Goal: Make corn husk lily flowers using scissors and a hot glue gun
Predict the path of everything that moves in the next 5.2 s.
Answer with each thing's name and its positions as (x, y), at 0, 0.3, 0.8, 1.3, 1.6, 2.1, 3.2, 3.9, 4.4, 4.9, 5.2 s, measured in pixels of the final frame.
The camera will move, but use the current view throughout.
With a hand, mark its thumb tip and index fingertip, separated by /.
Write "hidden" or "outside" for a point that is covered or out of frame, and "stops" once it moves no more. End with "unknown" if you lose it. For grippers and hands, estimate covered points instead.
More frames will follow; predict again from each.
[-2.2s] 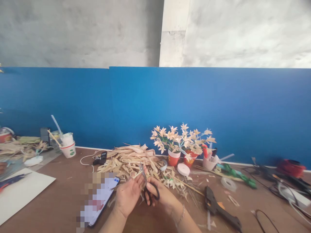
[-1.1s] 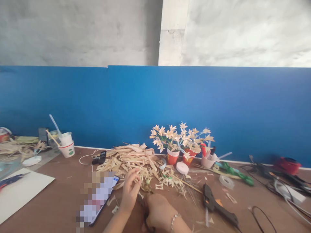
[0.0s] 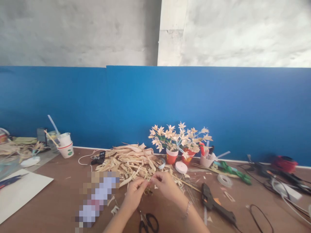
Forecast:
thin twisted corn husk strip: (149, 181) (150, 181) (150, 181) (142, 178) (147, 178) (144, 184) (146, 179) (147, 180) (148, 179) (151, 181) (149, 181)
left hand: (148, 181)/(150, 187) (149, 184)/(150, 186) (148, 186)/(147, 188) (141, 178)/(140, 180) (143, 175)/(146, 185) (151, 185)/(147, 195) (145, 179)/(146, 182) (146, 181)/(147, 180) (144, 179)/(145, 182) (149, 185)/(151, 179) (147, 184)/(150, 183)
right hand: (153, 180)/(153, 185) (153, 176)/(155, 186) (155, 175)/(157, 184) (160, 165)/(164, 181) (150, 174)/(153, 186) (148, 187)/(148, 193) (146, 180)/(147, 184) (147, 178)/(148, 183) (156, 180)/(153, 180) (156, 184)/(150, 185) (156, 182)/(151, 184)

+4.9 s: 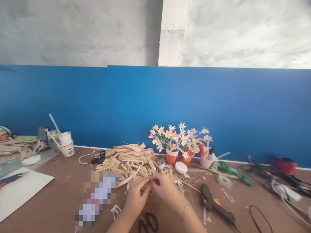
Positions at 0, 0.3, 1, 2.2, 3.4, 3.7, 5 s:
black hot glue gun: (213, 203) (213, 203) (213, 203) (213, 203) (213, 203) (213, 203) (188, 187)
thin twisted corn husk strip: (151, 181) (149, 181) (151, 180) (147, 179) (150, 181) (153, 182) (154, 187)
left hand: (148, 185)/(151, 179) (147, 183)/(150, 183) (147, 183)/(149, 185) (149, 182)/(150, 184) (153, 183)/(154, 188) (154, 187)/(153, 190) (153, 189)/(153, 193)
right hand: (156, 184)/(150, 185) (155, 182)/(151, 184) (158, 178)/(154, 180) (150, 180)/(147, 184) (151, 178)/(152, 183) (154, 177)/(155, 181) (189, 193)/(188, 191)

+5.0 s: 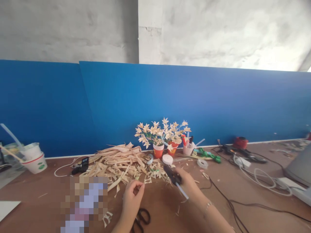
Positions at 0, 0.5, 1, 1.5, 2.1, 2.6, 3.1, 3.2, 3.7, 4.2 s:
black-handled scissors: (139, 218) (139, 218) (139, 218) (131, 211) (141, 192) (139, 197) (149, 190) (151, 188) (155, 188) (153, 188)
black hot glue gun: (173, 175) (187, 181) (194, 191) stops
thin twisted corn husk strip: (144, 183) (153, 192) stops
wide corn husk piece: hidden hidden hidden (121, 174) (129, 176) (127, 181) (143, 191) (144, 191) (143, 186) (142, 193)
left hand: (144, 184)/(144, 189) (148, 195)/(148, 199) (132, 176)/(135, 176) (115, 180)/(120, 177) (128, 176)/(126, 171) (128, 180)/(124, 177) (136, 195)/(146, 187) (137, 196)/(148, 189) (142, 186)/(137, 185) (144, 184)/(142, 191)
right hand: (176, 180)/(175, 179) (195, 189)/(189, 179) (180, 184)/(175, 180) (140, 214)/(135, 207) (140, 196)/(137, 192) (136, 200)/(137, 196) (144, 192)/(144, 187) (145, 192)/(147, 185) (144, 189)/(151, 183) (144, 190)/(148, 183)

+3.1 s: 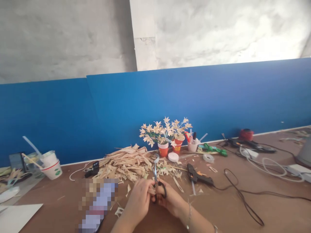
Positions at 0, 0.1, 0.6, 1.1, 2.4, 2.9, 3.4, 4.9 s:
black-handled scissors: (157, 183) (159, 181) (162, 180) (160, 181) (153, 191) (153, 194) (153, 194) (155, 198)
wide corn husk piece: (152, 188) (153, 188) (152, 184) (151, 190) (143, 184) (143, 183) (140, 183) (138, 192)
left hand: (146, 193)/(155, 184) (147, 193)/(157, 186) (150, 184)/(146, 184) (152, 181)/(151, 189) (142, 176)/(141, 186) (141, 176)/(140, 186) (139, 173)/(139, 184) (139, 177)/(136, 191)
right hand: (153, 188)/(153, 185) (154, 189)/(155, 183) (153, 186)/(159, 180) (152, 187)/(157, 180) (147, 196)/(151, 195) (146, 199)/(150, 199) (147, 200)/(151, 200) (153, 209)/(157, 209)

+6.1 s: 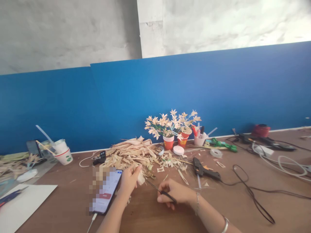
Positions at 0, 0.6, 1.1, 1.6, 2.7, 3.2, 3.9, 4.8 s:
wide corn husk piece: (141, 178) (142, 179) (143, 178) (142, 176) (144, 173) (145, 172) (143, 176) (143, 180)
left hand: (141, 166)/(138, 175) (144, 167)/(140, 176) (143, 165)/(138, 176) (141, 164)/(139, 176) (142, 164)/(143, 171) (144, 165)/(144, 170) (143, 169)/(141, 175) (146, 173)/(144, 178)
right hand: (158, 201)/(161, 200) (157, 203)/(159, 200) (156, 201)/(159, 199) (156, 198)/(159, 197) (153, 194)/(157, 193) (153, 193)/(157, 192) (160, 194)/(163, 196) (161, 198)/(164, 199)

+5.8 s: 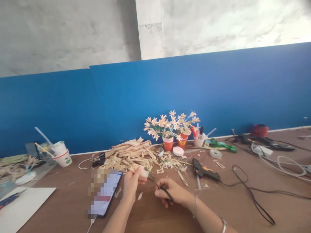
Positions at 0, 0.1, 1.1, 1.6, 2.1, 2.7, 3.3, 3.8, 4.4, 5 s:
black-handled scissors: (159, 186) (159, 187) (158, 186) (158, 185) (158, 185) (158, 186) (159, 187) (159, 189) (160, 192) (160, 194)
wide corn husk piece: (144, 173) (145, 173) (147, 173) (146, 173) (145, 173) (145, 173) (145, 174) (144, 177) (142, 181) (141, 178)
right hand: (155, 194)/(157, 193) (154, 193)/(157, 193) (153, 190)/(156, 191) (151, 189)/(156, 190) (153, 190)/(157, 190) (153, 192)/(158, 191) (154, 192)/(158, 193) (155, 195)/(160, 196) (158, 200)/(162, 200) (158, 202)/(160, 201)

